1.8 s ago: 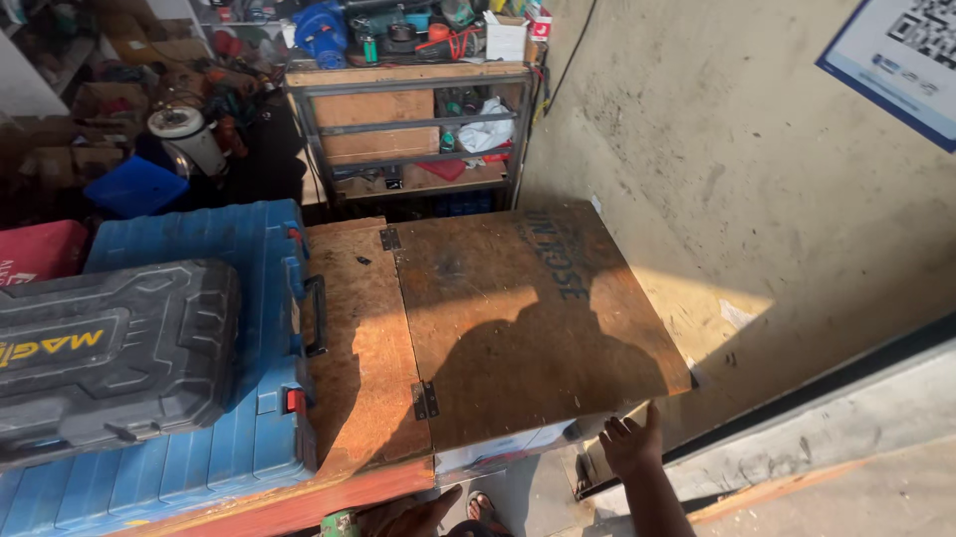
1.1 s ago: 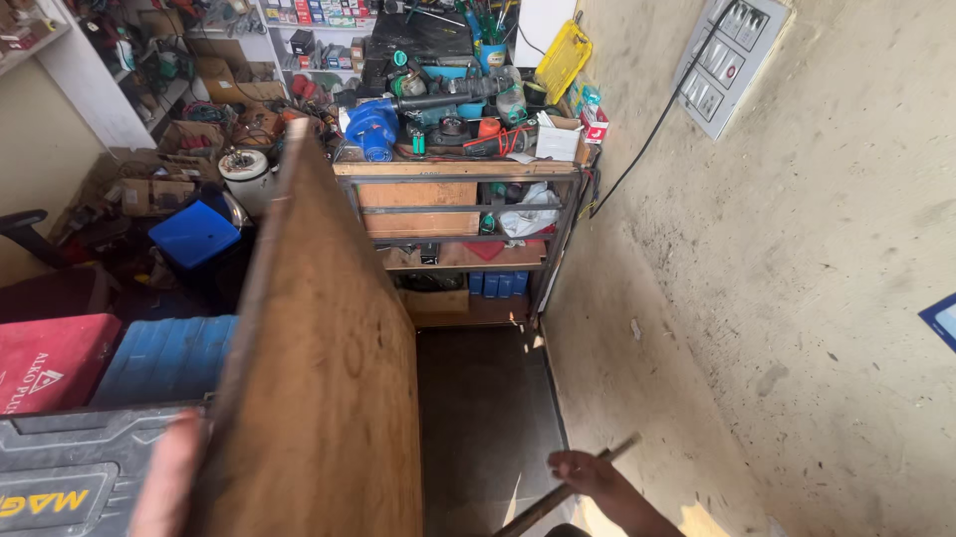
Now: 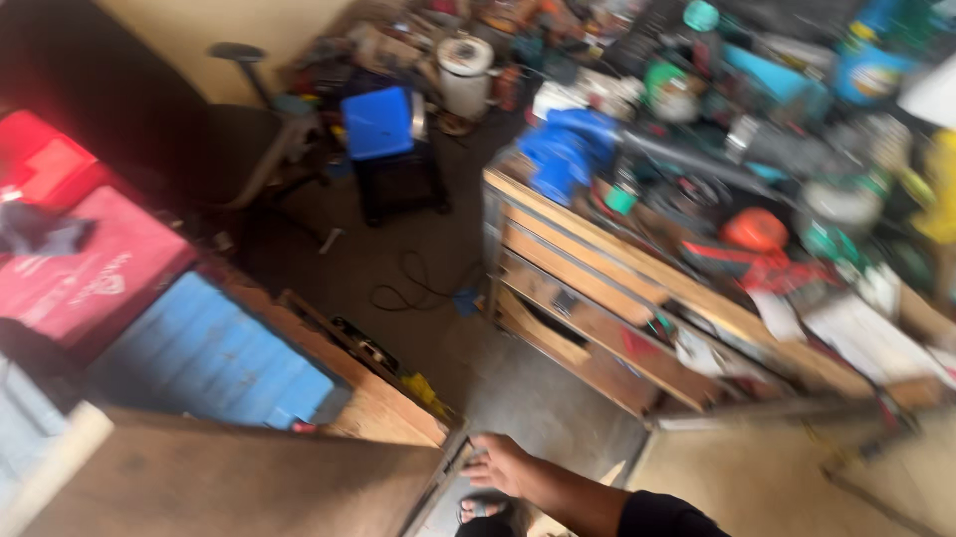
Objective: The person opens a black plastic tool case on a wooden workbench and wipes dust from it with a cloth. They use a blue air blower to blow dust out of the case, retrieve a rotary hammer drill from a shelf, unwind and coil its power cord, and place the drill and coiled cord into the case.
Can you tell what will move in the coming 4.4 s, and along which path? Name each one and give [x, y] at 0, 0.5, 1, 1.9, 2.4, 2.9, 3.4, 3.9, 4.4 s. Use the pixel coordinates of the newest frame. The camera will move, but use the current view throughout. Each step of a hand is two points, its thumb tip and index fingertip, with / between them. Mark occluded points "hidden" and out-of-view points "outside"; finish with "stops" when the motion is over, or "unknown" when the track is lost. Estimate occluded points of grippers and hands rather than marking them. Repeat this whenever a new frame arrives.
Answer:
hinged wooden counter flap: [239, 480] outside outside stops
black plastic MAGIK tool case: [22, 425] [22, 425] [22, 425] [22, 425] [45, 467] [100, 362] [112, 370] [106, 346] [101, 403]
left hand: [116, 456]/[97, 434] [198, 455]/[172, 451] outside outside [116, 488]/outside [185, 302]/[176, 329] [142, 482]/[173, 513] outside unknown
right hand: [473, 416]/[472, 442] [430, 374]/[444, 383] [450, 375]/[453, 374] unknown

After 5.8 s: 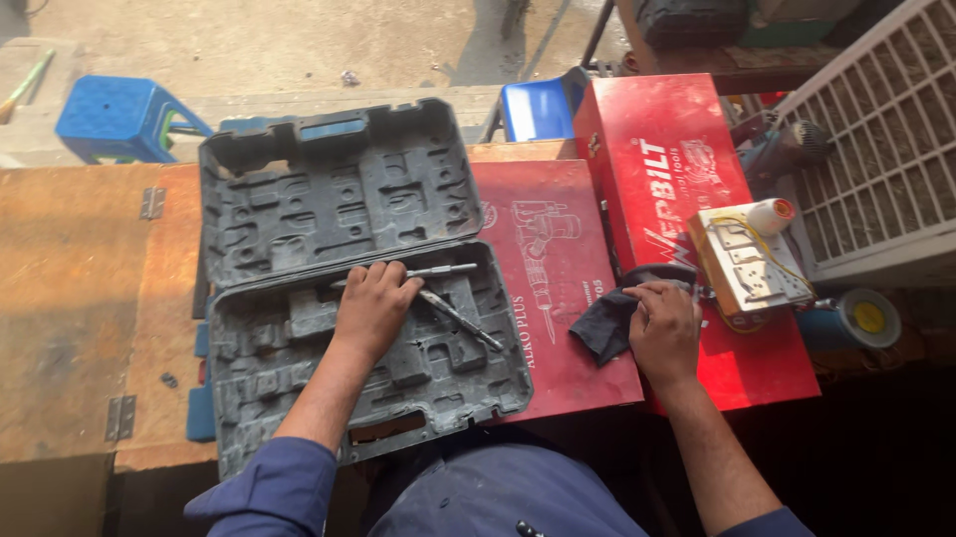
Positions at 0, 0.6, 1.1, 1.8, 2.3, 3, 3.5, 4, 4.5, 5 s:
dark cloth: [620, 316] [631, 304] [517, 358] [486, 419] [499, 411] [324, 508] [225, 483] [223, 445] [263, 474] [348, 464]
flat steel chisel bit: [456, 316] [427, 350] [418, 369] [431, 364] [431, 364] [431, 364] [391, 372] [336, 384] [341, 441] [373, 421]
left hand: [405, 294]/[416, 284] [393, 366]/[380, 369] [396, 391]/[385, 368] [422, 387]/[430, 387] [423, 429]/[433, 411] [279, 489]/[319, 474] [200, 476]/[223, 444] [307, 430]/[292, 372] [294, 487]/[319, 471] [341, 459]/[344, 440]
right hand: [635, 308]/[627, 292] [663, 296]/[667, 295] [542, 345]/[514, 328] [565, 377]/[559, 375] [563, 381]/[552, 372] [417, 419]/[426, 415] [376, 380]/[381, 372] [317, 391]/[324, 376] [370, 431]/[379, 420] [365, 432]/[373, 425]

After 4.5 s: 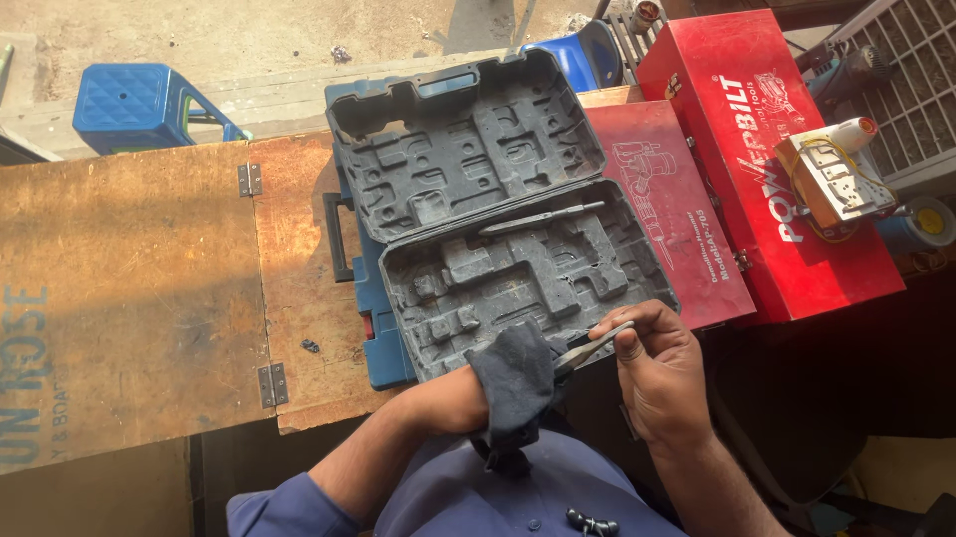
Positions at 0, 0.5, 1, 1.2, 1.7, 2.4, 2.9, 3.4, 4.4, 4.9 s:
dark cloth: [512, 388] [579, 371] [466, 360] [458, 307] [645, 308] [652, 375] [658, 430] [679, 350] [507, 346] [523, 323]
flat steel chisel bit: [592, 346] [585, 336] [741, 249] [686, 268] [658, 269] [600, 339] [694, 382] [614, 363] [677, 248] [677, 248]
pointed steel chisel bit: [541, 218] [541, 218] [541, 218] [541, 218] [541, 218] [541, 218] [541, 218] [541, 218] [541, 218] [560, 237]
left hand: [524, 401]/[536, 388] [555, 375]/[548, 360] [460, 356]/[469, 343] [494, 329]/[491, 301] [679, 326]/[632, 293] [644, 328]/[640, 324] [687, 408]/[651, 417] [678, 359]/[665, 351] [496, 342]/[480, 329] [525, 348]/[523, 316]
right hand: [625, 331]/[623, 323] [580, 347]/[580, 341] [829, 215]/[826, 218] [767, 220]/[763, 222] [685, 247]/[677, 250] [651, 320]/[666, 337] [759, 372]/[759, 348] [687, 353]/[700, 361] [542, 239]/[532, 220] [570, 250]/[564, 234]

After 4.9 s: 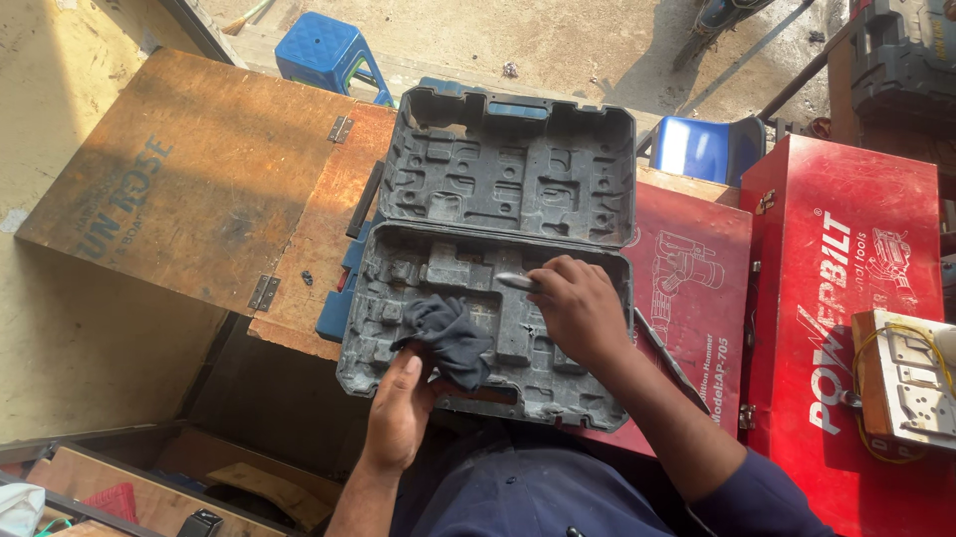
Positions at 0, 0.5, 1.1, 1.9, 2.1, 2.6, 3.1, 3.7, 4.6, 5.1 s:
black plastic MAGIK tool case: [500, 246] [500, 246] [500, 246] [500, 246] [500, 246] [495, 250] [375, 187] [110, 131] [207, 158] [239, 177]
dark cloth: [445, 340] [563, 387] [471, 347] [500, 369] [373, 344] [260, 326] [278, 290] stops
pointed steel chisel bit: [530, 283] [642, 368] [771, 380] [688, 337] [690, 339] [718, 363] stops
left hand: [423, 358]/[448, 334] [590, 408]/[574, 374] [510, 345]/[503, 326] [517, 385]/[497, 347] [392, 351]/[357, 338] [252, 319]/[229, 309] [200, 200]/[262, 214] outside [237, 282]/[229, 233] [92, 178]/[49, 182]
right hand: [531, 300]/[533, 282] [633, 375]/[633, 362] [788, 370]/[792, 358] [697, 323]/[698, 322] [683, 330]/[680, 327] [615, 355]/[611, 336] [569, 298]/[566, 275] [381, 217]/[406, 184] [403, 278]/[420, 252] [289, 287]/[325, 264]

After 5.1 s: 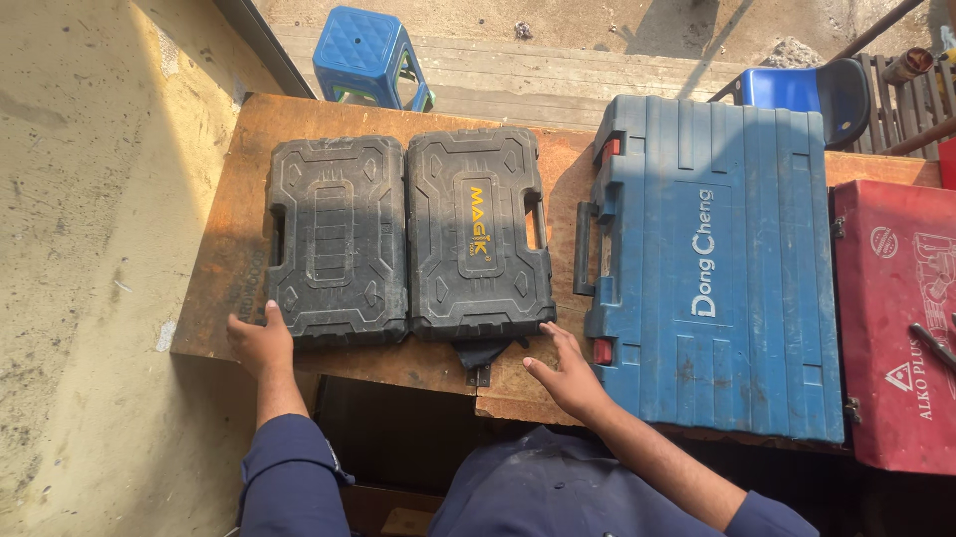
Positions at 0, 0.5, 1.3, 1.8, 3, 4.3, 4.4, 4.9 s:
black plastic MAGIK tool case: [406, 239] [407, 228] outside [845, 265] [873, 276] [835, 272] stops
dark cloth: [478, 355] [478, 355] [478, 355] [478, 355] [602, 279] [609, 268] [632, 277] [601, 281]
left hand: [278, 280]/[224, 293] [272, 263]/[268, 272] [716, 369]/[733, 350] [632, 422]/[639, 407] [650, 301]/[635, 277] [626, 287]/[624, 259] [644, 287]/[634, 260] [640, 282]/[625, 269]
right hand: [527, 361]/[543, 325] [520, 354]/[533, 308] [796, 533]/[732, 485] [828, 436]/[818, 412] [785, 402]/[778, 368] [777, 436]/[770, 364] stops

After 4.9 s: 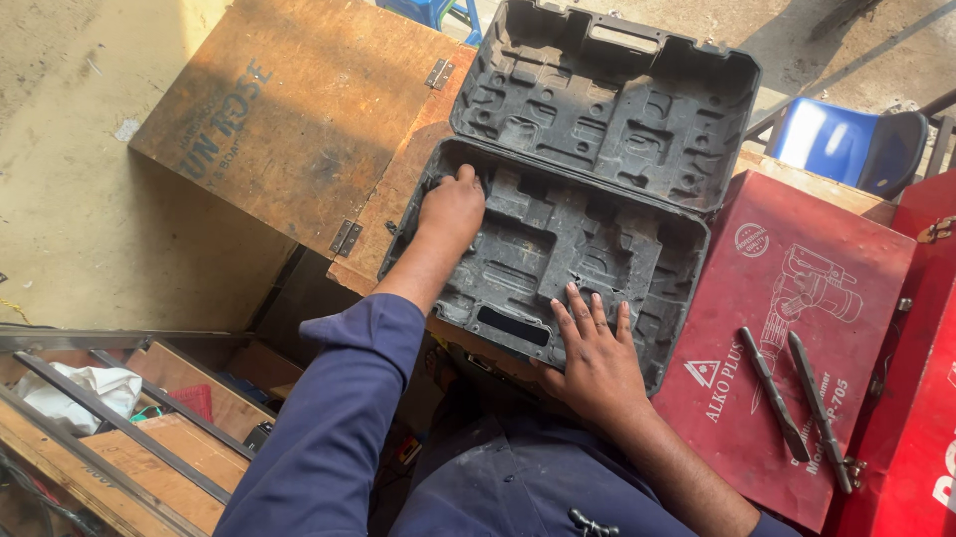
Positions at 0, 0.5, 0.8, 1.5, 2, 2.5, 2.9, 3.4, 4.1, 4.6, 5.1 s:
black plastic MAGIK tool case: [580, 186] [579, 185] [579, 183] [579, 183] [597, 195] [598, 187] [601, 183] [599, 184] [598, 196] [591, 206] [551, 245]
dark cloth: [453, 182] [452, 180] [451, 179] [482, 288] [703, 82] [705, 156] [654, 223] [681, 218] [708, 229] [743, 300] [743, 300]
left hand: [475, 187]/[472, 175] [411, 186]/[415, 181] [458, 196]/[458, 172] [487, 267]/[495, 261] [684, 121]/[698, 76] [715, 184]/[737, 159] [673, 202]/[674, 203] [684, 198]/[698, 201] [709, 222]/[715, 222] [714, 365]/[751, 341] [424, 536]/[422, 511]
right hand: [535, 363]/[558, 296] [538, 364]/[559, 297] [535, 363]/[558, 296] [537, 364]/[559, 298] [522, 381]/[547, 327] [520, 385]/[544, 335] [521, 385]/[542, 332] [522, 385]/[543, 331] [522, 383]/[541, 333] [526, 375]/[547, 329] [536, 393]/[551, 398]

